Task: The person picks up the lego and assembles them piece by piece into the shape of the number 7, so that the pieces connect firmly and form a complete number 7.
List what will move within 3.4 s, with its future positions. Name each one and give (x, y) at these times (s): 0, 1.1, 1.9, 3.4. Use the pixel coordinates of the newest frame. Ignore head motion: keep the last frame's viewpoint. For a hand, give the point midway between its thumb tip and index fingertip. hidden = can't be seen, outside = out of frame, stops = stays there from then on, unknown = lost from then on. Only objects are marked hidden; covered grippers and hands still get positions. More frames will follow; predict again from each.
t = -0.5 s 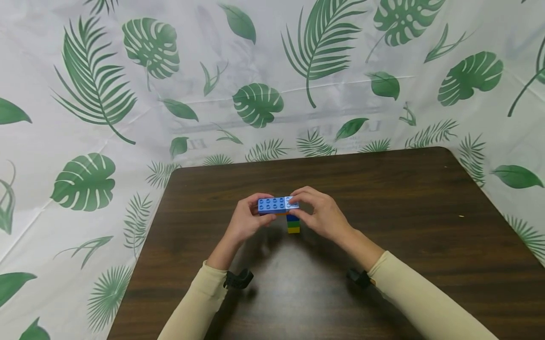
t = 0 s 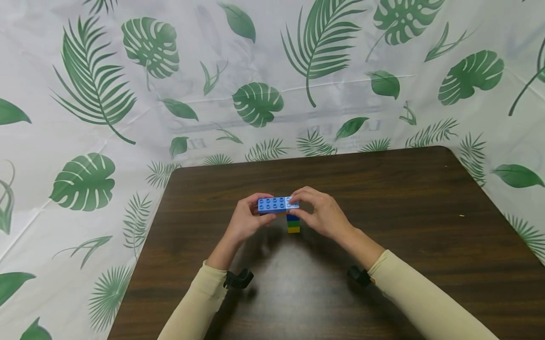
multicolored lego number 7 assembly: (287, 209) (287, 209) (290, 209) (305, 222)
right hand: (292, 208) (294, 209) (298, 203) (311, 213)

